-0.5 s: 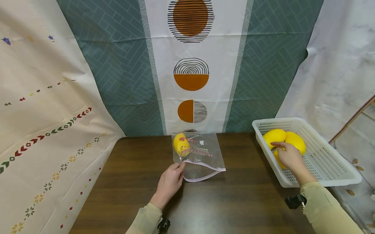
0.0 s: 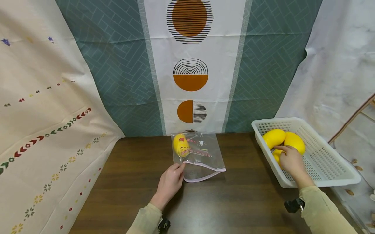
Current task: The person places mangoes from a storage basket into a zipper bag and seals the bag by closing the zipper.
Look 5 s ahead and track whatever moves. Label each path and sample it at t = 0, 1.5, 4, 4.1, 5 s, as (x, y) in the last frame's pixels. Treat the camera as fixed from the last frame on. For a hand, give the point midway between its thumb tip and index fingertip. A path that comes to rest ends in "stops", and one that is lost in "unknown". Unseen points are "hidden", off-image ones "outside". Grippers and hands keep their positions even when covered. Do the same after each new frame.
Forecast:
yellow mango: (281, 157) (281, 155) hidden hidden (285, 148)

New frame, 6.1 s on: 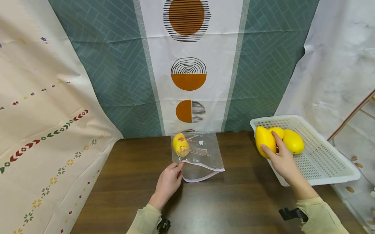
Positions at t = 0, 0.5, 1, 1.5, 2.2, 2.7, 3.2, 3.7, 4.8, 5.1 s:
yellow mango: (265, 142) (257, 147) (256, 149) (251, 155) (242, 161) (237, 164) (230, 171) (225, 176) (210, 180) (203, 180)
right hand: (267, 138) (258, 143) (257, 145) (251, 151) (241, 156) (236, 160) (227, 167) (222, 172) (207, 177) (201, 176)

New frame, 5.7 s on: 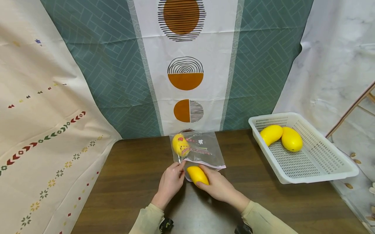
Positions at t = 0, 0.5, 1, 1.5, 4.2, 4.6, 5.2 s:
yellow mango: (198, 177) (195, 173) (195, 169) (196, 167) hidden (194, 143) (193, 142)

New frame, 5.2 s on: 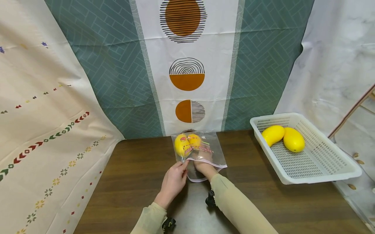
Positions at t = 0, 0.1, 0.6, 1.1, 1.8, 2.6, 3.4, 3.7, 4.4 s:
right hand: (195, 151) (195, 151) (194, 153) (193, 163) (196, 170) (205, 167) (225, 155) (233, 150) (249, 145)

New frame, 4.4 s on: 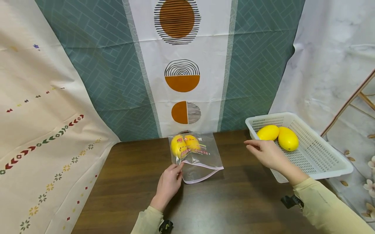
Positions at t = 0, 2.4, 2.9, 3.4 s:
right hand: (244, 145) (283, 140) stops

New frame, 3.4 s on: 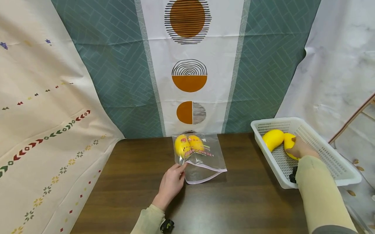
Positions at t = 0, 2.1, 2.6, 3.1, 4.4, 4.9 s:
large yellow mango: (293, 146) (293, 149) hidden hidden (256, 145) (232, 159)

